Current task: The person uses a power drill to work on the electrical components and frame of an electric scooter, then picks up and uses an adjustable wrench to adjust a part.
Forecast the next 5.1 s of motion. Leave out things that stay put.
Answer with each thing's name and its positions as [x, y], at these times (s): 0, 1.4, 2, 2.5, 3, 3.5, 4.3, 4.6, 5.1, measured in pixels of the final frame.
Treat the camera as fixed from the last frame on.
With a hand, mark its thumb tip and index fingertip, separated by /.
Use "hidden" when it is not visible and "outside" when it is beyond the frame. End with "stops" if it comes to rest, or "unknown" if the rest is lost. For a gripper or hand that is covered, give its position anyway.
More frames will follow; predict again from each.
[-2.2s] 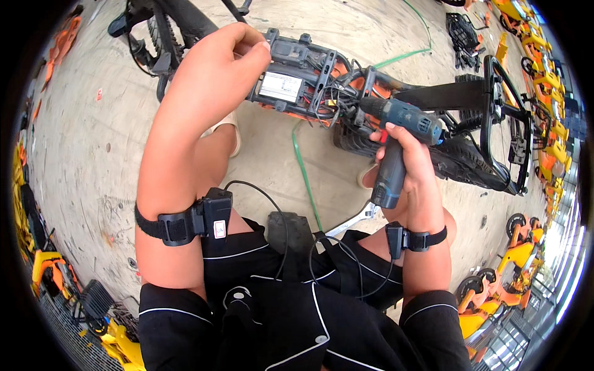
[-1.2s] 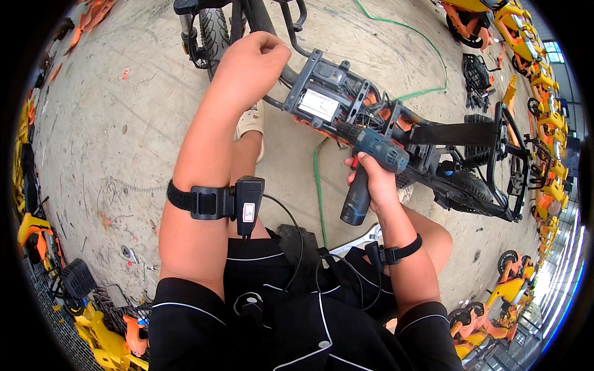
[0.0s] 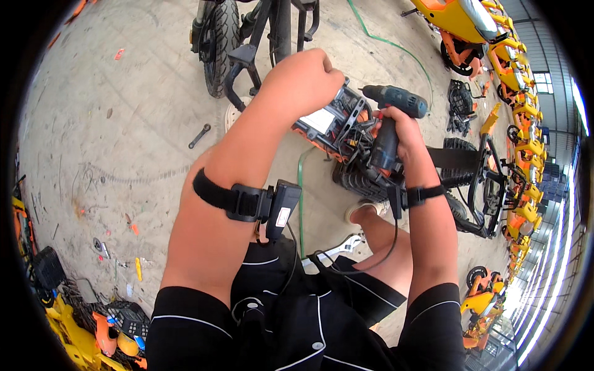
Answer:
blue and black cordless drill: [394, 109] [376, 56] [373, 53] [376, 64] [368, 62] stops
left hand: [335, 75]/[321, 72] [378, 53]/[363, 52] [379, 48]/[365, 46] [384, 44]/[381, 54] [378, 39]/[378, 50] stops
right hand: [384, 109]/[379, 109] [383, 79]/[378, 73] [368, 78]/[370, 80] [369, 82]/[366, 84] [365, 80]/[363, 81] [363, 76]/[368, 78] [362, 78]/[361, 80] stops

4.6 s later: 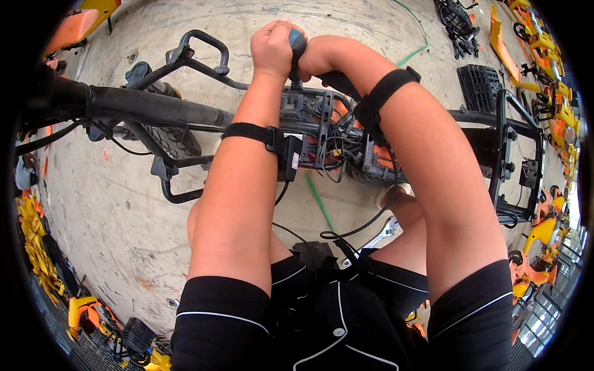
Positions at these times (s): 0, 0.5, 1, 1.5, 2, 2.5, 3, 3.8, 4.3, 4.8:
blue and black cordless drill: [297, 52] [302, 53] [291, 52] [322, 67] [359, 125] [329, 174] [322, 170] [306, 171] [316, 204] [322, 209]
left hand: [283, 19]/[300, 31] [287, 19]/[305, 32] [266, 29]/[282, 36] [310, 34]/[317, 44] outside [214, 84]/[208, 79] [204, 87]/[209, 84] [253, 97]/[246, 90] [315, 138]/[311, 144] [307, 139]/[310, 152]
right hand: [307, 78]/[311, 72] [308, 78]/[311, 79] [314, 65]/[313, 68] [314, 95]/[316, 97] [344, 148]/[334, 123] [322, 197]/[319, 183] [318, 192]/[314, 179] [295, 194]/[296, 183] [286, 184]/[282, 179] [291, 182]/[292, 183]

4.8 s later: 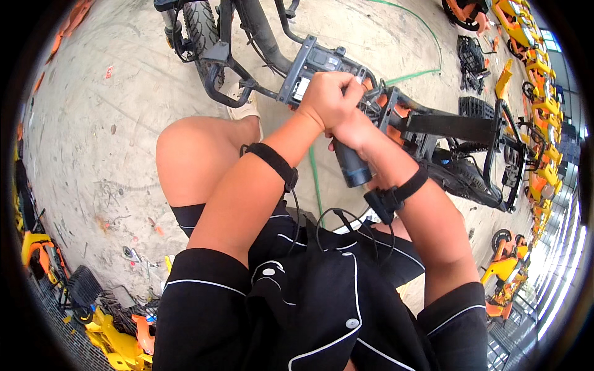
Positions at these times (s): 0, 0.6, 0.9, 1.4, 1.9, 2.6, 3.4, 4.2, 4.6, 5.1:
blue and black cordless drill: [347, 150] [341, 114] [327, 104] [313, 99] [312, 92] [311, 92] [313, 117] [316, 82] [333, 57] [349, 21]
left hand: [359, 83]/[353, 96] [357, 42]/[343, 29] outside outside/[234, 6] outside outside [329, 67]/[318, 66] [313, 48]/[307, 60] outside [324, 2]/[308, 10]
right hand: [323, 121]/[322, 124] [332, 136]/[329, 125] [318, 126]/[309, 111] [308, 120]/[296, 108] [309, 114]/[294, 103] [313, 113]/[295, 104] [292, 107]/[292, 106] [307, 102]/[300, 103] [333, 81]/[325, 71] [338, 42]/[337, 39]

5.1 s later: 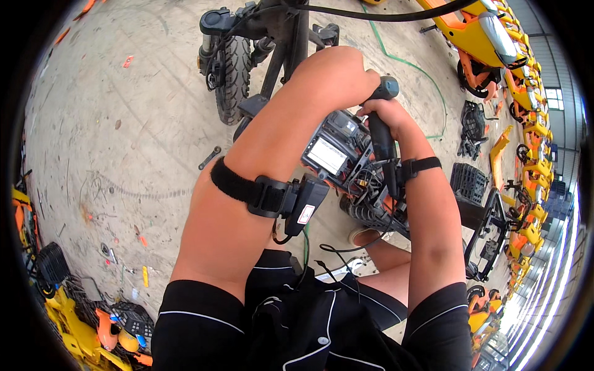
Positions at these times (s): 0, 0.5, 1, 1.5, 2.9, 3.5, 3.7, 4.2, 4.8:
blue and black cordless drill: [381, 96] [375, 84] [380, 87] [379, 111] [366, 105] [362, 108] [358, 100] [372, 91] [395, 229]
left hand: [370, 81]/[349, 79] [368, 80]/[348, 80] [369, 76]/[351, 74] [379, 77]/[361, 73] [377, 65]/[363, 53] [374, 53]/[376, 55] [357, 51]/[359, 53] [405, 42]/[401, 38] [405, 201]/[400, 195]
right hand: [363, 110]/[361, 104] [358, 105]/[358, 102] [382, 105]/[374, 96] [359, 102]/[358, 100] [348, 99]/[346, 99] [346, 93]/[348, 95] [345, 97]/[348, 98] [376, 112]/[373, 104] [394, 231]/[423, 211]

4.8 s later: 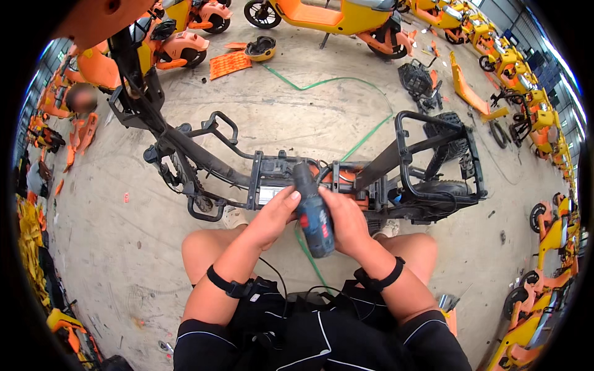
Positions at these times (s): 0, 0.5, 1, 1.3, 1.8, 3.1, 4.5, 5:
blue and black cordless drill: [313, 215] [303, 253] [302, 258] [302, 248] [302, 237] [304, 264] [290, 247] [305, 241]
left hand: [294, 190]/[304, 189] [304, 211]/[303, 215] [299, 224]/[309, 222] [313, 240]/[319, 229] [307, 247]/[299, 239] [320, 254]/[320, 246] [305, 248]/[304, 242] [312, 252]/[307, 245]
right hand: [323, 218]/[322, 187] [308, 262]/[305, 233] [310, 261]/[309, 242] [312, 250]/[313, 235] [323, 245]/[318, 232] [324, 241]/[315, 232] [329, 252]/[317, 241] [304, 257]/[315, 206]

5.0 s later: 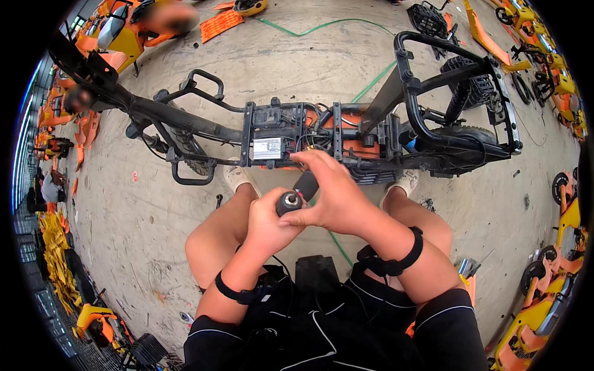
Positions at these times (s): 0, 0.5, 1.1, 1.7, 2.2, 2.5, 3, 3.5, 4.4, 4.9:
blue and black cordless drill: [295, 198] [292, 204] [267, 217] [521, 189] [407, 271] [384, 268] [384, 268] [387, 267] hidden hidden
left hand: [303, 211]/[297, 203] [309, 206]/[301, 197] [254, 192]/[259, 186] [251, 162]/[264, 155] [279, 181]/[279, 178] [298, 191]/[297, 189] [317, 199]/[314, 191] [292, 190]/[290, 179] [318, 199]/[321, 181] [314, 187]/[313, 184]
right hand: [288, 218]/[300, 155] [309, 182]/[299, 173] [297, 209]/[291, 194] [516, 218]/[530, 199] [401, 280]/[405, 282] [381, 278]/[388, 276] [390, 272]/[391, 271] [372, 262]/[370, 262] [327, 200]/[315, 176] [319, 183]/[316, 156]

